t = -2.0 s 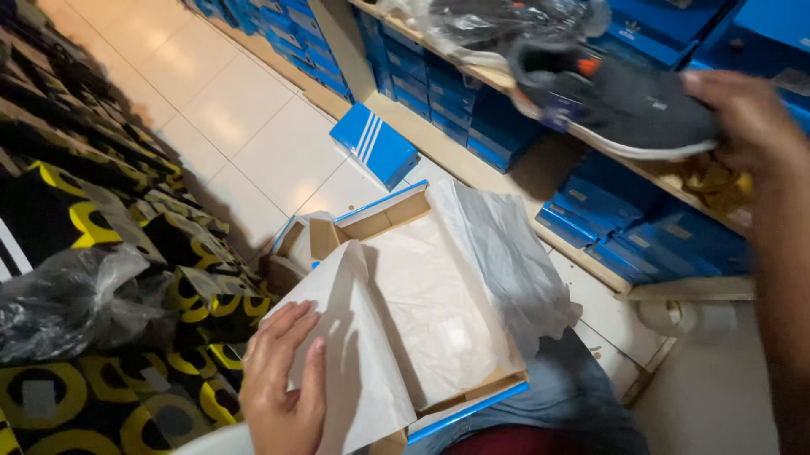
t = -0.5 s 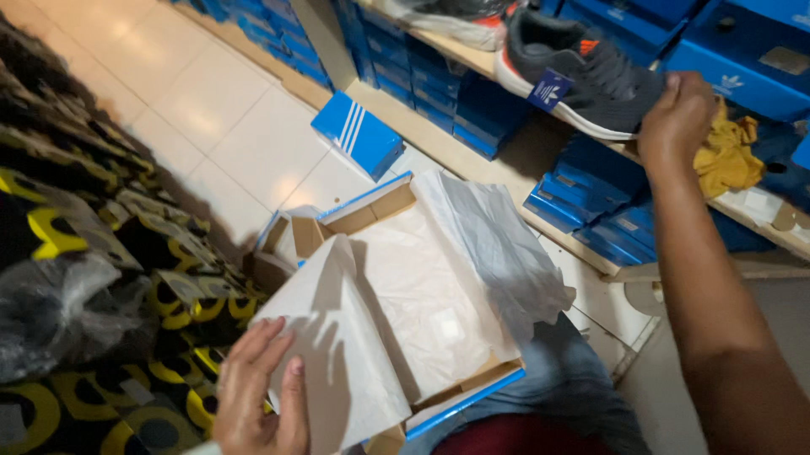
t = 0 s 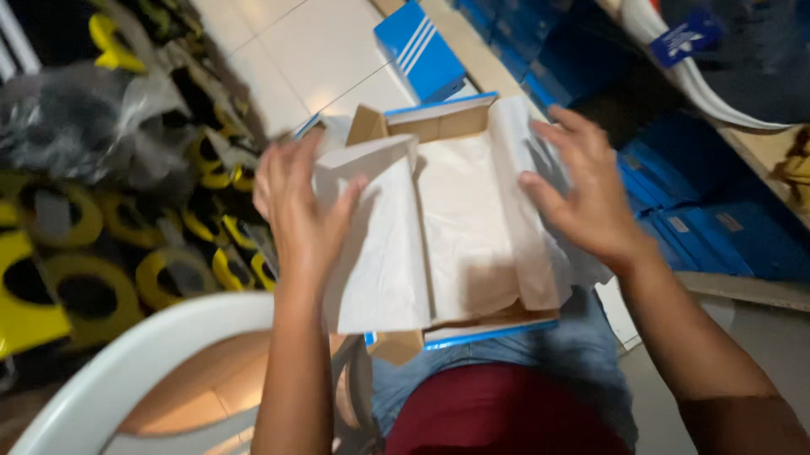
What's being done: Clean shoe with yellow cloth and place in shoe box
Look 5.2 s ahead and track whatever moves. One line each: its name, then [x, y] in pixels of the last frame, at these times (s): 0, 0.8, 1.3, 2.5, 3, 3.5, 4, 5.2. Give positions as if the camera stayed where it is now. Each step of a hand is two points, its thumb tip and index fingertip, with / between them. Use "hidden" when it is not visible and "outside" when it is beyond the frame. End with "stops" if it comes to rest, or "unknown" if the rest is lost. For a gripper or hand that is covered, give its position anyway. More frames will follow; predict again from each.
open blue shoe box: [443, 227] [498, 221] [473, 243] stops
white tissue paper sheet: [443, 227] [449, 233] [459, 252] [462, 258] [464, 256] [462, 252] [480, 253] [461, 253]
left hand: [359, 187]/[323, 156] [267, 150]/[275, 149] [371, 235]/[358, 187] [482, 356]/[480, 365] [492, 331]/[520, 338] [474, 366]/[472, 380] [438, 249]/[450, 230] [350, 164]/[317, 165]
right hand: [531, 181]/[540, 133] [576, 168]/[586, 147] [544, 184]/[555, 185] [405, 205]/[374, 195] [436, 184]/[400, 169] [434, 188]/[424, 174] [483, 270]/[453, 242] [481, 290]/[435, 197]

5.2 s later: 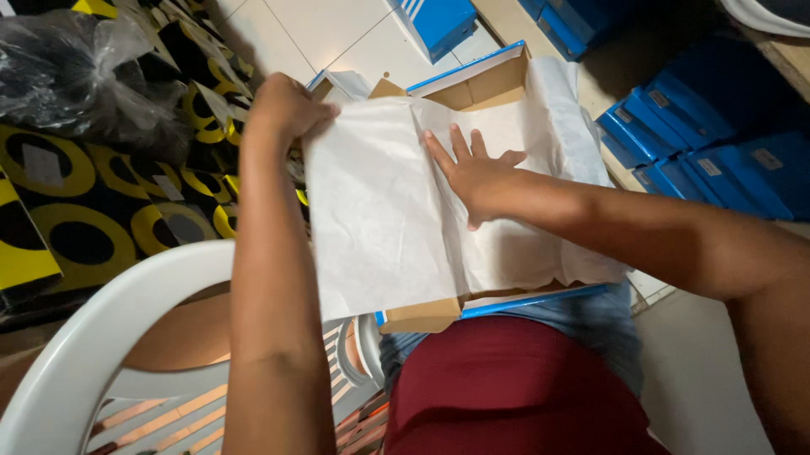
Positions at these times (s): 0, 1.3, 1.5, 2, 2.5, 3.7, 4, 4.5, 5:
white tissue paper sheet: [456, 202] [466, 200] [479, 184] [480, 187] [490, 184] [482, 191] [479, 191] [470, 194] [478, 193]
left hand: [335, 112]/[299, 114] [430, 125]/[417, 125] [471, 214]/[454, 189] [486, 233]/[469, 217] [487, 258]/[480, 243] [543, 267]/[553, 196] [571, 292]/[550, 203] [571, 288]/[551, 204] [483, 240]/[475, 246]
right hand: [477, 240]/[428, 145] [494, 313]/[473, 308] [489, 310]/[483, 307] [521, 293]/[541, 277] [548, 306]/[509, 287] [545, 156]/[557, 145] [533, 187]/[548, 164] [475, 169]/[451, 160] [471, 163]/[456, 152]

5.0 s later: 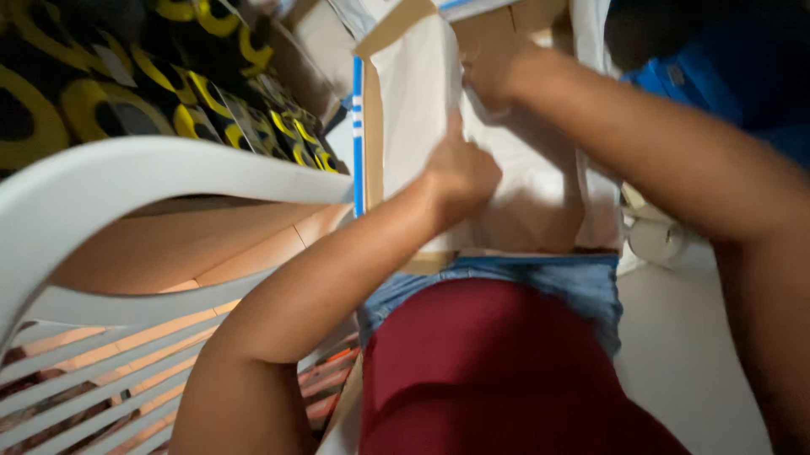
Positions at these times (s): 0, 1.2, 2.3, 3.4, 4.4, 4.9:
open blue shoe box: [481, 133] [481, 133] [497, 128] [483, 123] [488, 131] [507, 119]
white tissue paper sheet: [487, 139] [486, 131] [535, 119] [503, 118] [513, 119] [543, 91]
left hand: [485, 191]/[474, 197] [554, 188]/[567, 125] [604, 194]/[577, 141] [553, 169]/[547, 137] [512, 191]/[509, 179] [528, 270]/[545, 202]
right hand: [486, 104]/[469, 89] [614, 8]/outside [652, 138]/[658, 107] [681, 164]/[689, 129] [726, 23]/outside [721, 31]/[714, 5]

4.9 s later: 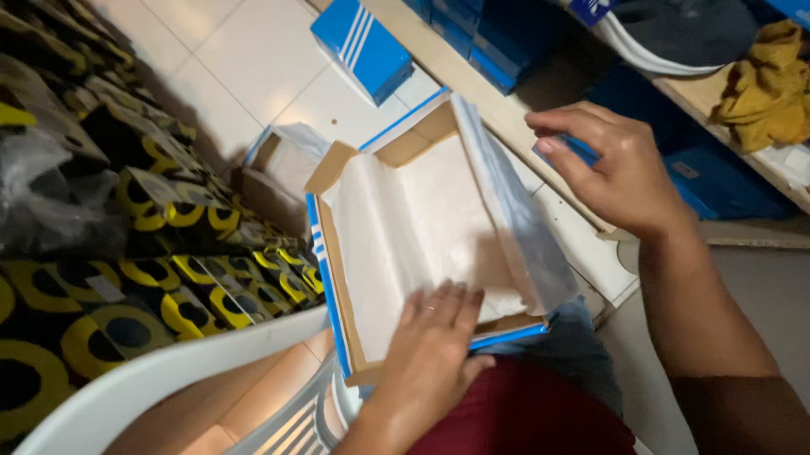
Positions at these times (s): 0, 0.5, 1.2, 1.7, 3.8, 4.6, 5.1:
grey sneaker with orange heel and blue tag: [671, 33] [671, 33] [671, 33] [671, 33] [671, 33] [671, 33] outside
open blue shoe box: [424, 240] [418, 220] [407, 177] [369, 83] [350, 52] stops
yellow cloth: [767, 88] [767, 88] [767, 88] [767, 88] [767, 88] [767, 88] [782, 38]
left hand: [488, 362]/[481, 297] [456, 349]/[475, 302] [477, 282]/[487, 228] [441, 194]/[447, 167] [426, 255]/[426, 240] [604, 11]/outside [600, 13]/outside
right hand: [545, 150]/[534, 132] [629, 161]/[619, 143] [487, 199]/[499, 131] [444, 71]/[426, 22] [377, 125]/[375, 109] [702, 127]/[758, 82] [804, 50]/[797, 42]

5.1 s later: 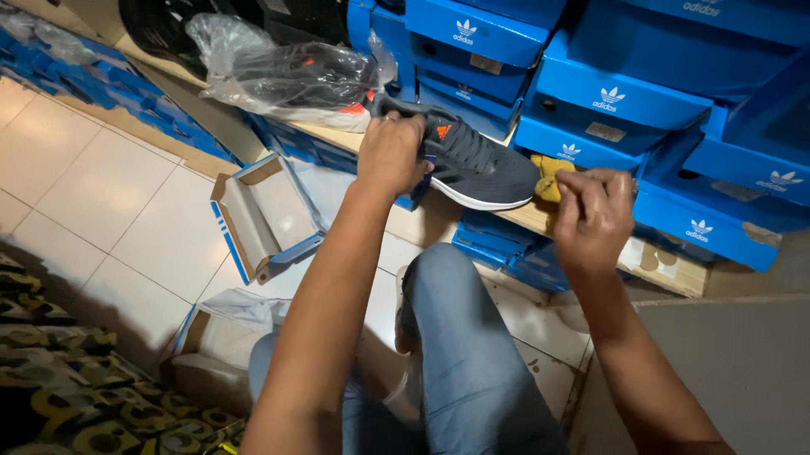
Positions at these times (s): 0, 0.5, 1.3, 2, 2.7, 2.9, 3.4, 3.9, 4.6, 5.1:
grey sneaker with orange heel and blue tag: [462, 157] [349, 230] [306, 261] [340, 250] [365, 273] [363, 269] [346, 270] [296, 257] [261, 267] [281, 294]
yellow cloth: [552, 177] [588, 201] [442, 315] [418, 288] [413, 278] [409, 236] [385, 261] [374, 287] [367, 310] [355, 294]
left hand: [428, 175]/[421, 147] [301, 277]/[319, 279] [341, 345]/[338, 330] [400, 356]/[388, 330] [389, 397]/[389, 386] [376, 400]/[373, 412] [380, 378]/[379, 380] [356, 333]/[354, 345] [333, 345]/[313, 326] [297, 330]/[290, 307]
right hand: [567, 185]/[560, 182] [689, 178]/[655, 155] [451, 288]/[468, 302] [403, 319]/[393, 287] [408, 300]/[399, 278] [414, 272]/[395, 252] [388, 300]/[358, 285] [375, 337]/[365, 326] [369, 343]/[365, 341] [352, 321]/[341, 304]

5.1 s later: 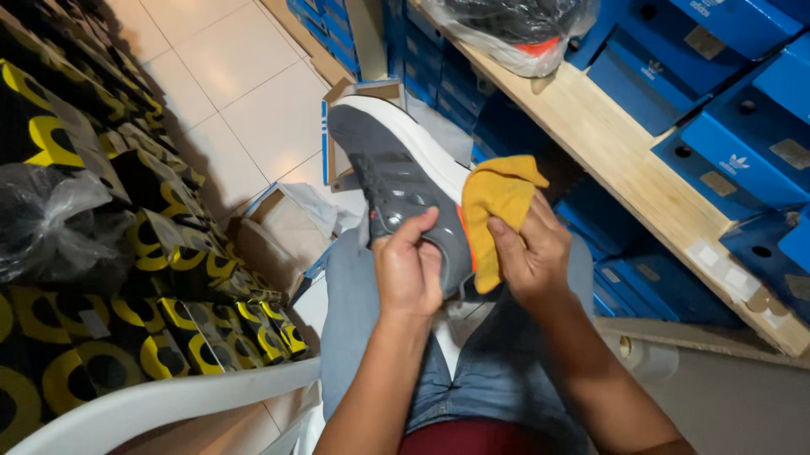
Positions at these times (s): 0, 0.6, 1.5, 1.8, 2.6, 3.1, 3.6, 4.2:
grey sneaker with orange heel and blue tag: [408, 187] [389, 179] [404, 166] [412, 205] [328, 207] [310, 209] [312, 204] [327, 227]
yellow cloth: [497, 205] [503, 233] [503, 228] [498, 224] [358, 188] [337, 180] [362, 194] [389, 249]
left hand: [435, 213]/[429, 195] [443, 222]/[427, 207] [452, 270]/[458, 247] [415, 211]/[422, 201] [340, 211]/[348, 207] [311, 210]/[334, 228] [309, 192]/[329, 207] [294, 198]/[326, 230]
right hand: [494, 223]/[490, 205] [486, 243]/[503, 226] [493, 210]/[504, 201] [480, 246]/[494, 224] [361, 166]/[375, 200] [315, 182]/[346, 179] [341, 188]/[368, 192] [389, 297]/[389, 289]

